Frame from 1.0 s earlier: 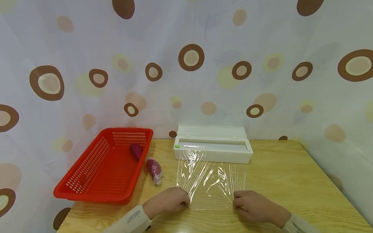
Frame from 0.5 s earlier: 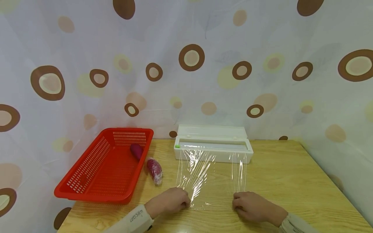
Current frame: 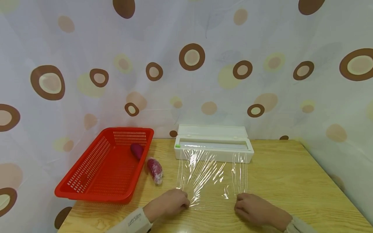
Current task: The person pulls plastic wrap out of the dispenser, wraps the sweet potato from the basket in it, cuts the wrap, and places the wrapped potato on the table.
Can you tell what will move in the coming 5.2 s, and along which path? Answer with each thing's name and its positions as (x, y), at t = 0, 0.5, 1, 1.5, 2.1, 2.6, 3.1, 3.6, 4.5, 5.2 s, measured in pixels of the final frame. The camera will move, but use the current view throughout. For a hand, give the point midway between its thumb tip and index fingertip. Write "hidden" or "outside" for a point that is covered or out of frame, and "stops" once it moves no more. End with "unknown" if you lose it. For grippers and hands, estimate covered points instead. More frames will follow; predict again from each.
purple sweet potato: (137, 151) (137, 151) (137, 151) (137, 151) (137, 151) (138, 153) (137, 152) (136, 152) (130, 148) (143, 137)
left hand: (190, 205) (189, 210) (189, 208) (178, 172) (147, 144) (145, 142) (145, 148) (143, 149) (140, 143) (151, 135)

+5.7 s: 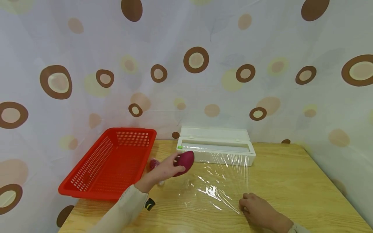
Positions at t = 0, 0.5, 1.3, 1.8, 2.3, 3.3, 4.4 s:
purple sweet potato: (184, 162) (213, 184) (220, 195) (220, 195) (219, 197) (220, 195) (219, 193)
clear plastic wrap sheet: (215, 184) (216, 181) (215, 181) (216, 181) (215, 181) (215, 178) (215, 176)
left hand: (190, 160) (216, 182) (222, 192) (222, 192) (220, 191) (220, 195) (218, 195)
right hand: (244, 207) (245, 206) (245, 207) (244, 206) (233, 208) (233, 192) (231, 195)

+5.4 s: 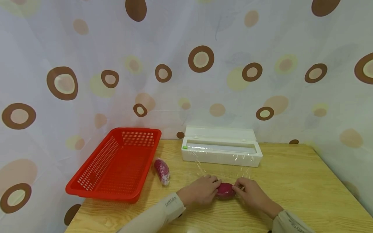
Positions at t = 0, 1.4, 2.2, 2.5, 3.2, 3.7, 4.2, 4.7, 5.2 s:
purple sweet potato: (224, 190) (224, 188) (223, 177) (223, 176) (222, 174) (223, 170) stops
clear plastic wrap sheet: (221, 174) (223, 171) (222, 167) (221, 166) (222, 165) stops
left hand: (223, 183) (224, 184) (221, 177) (223, 175) (222, 171) (220, 167) stops
right hand: (235, 186) (227, 186) (226, 173) (227, 170) (226, 172) (228, 168) stops

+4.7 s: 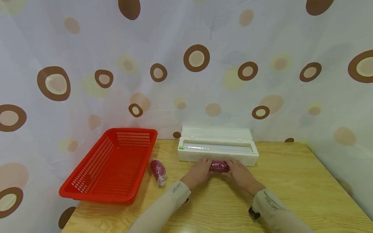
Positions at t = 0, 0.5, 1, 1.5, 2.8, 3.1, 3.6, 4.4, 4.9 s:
purple sweet potato: (219, 166) (219, 167) (219, 167) (219, 167) (208, 170) stops
clear plastic wrap sheet: (218, 163) (218, 164) (219, 163) (220, 164) (193, 171) stops
left hand: (216, 164) (216, 164) (216, 166) (215, 167) (188, 146) (187, 146) (188, 144) stops
right hand: (225, 164) (225, 165) (224, 166) (224, 166) (197, 149) (189, 145) (184, 146) (189, 146) (199, 148)

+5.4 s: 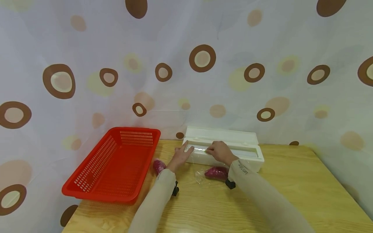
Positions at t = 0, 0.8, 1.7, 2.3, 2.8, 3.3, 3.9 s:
green slide cutter: hidden hidden hidden hidden (243, 157) (261, 159) (260, 158)
right hand: (210, 150) (242, 155) (243, 156) (242, 155) (248, 157) unknown

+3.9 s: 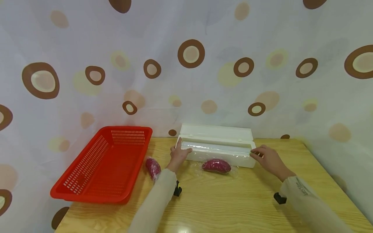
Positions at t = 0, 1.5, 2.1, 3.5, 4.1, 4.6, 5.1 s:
purple sweet potato: (216, 166) (216, 166) (216, 166) (219, 165) (220, 166) (223, 166) (226, 170)
clear plastic wrap sheet: (216, 166) (216, 166) (216, 166) (219, 164) (220, 165) (223, 165) (225, 170)
left hand: (190, 141) (190, 141) (190, 142) (220, 163) (219, 162) (222, 165) (226, 170)
right hand: (252, 153) (255, 153) (254, 153) (231, 163) (225, 165) (228, 164) (233, 169)

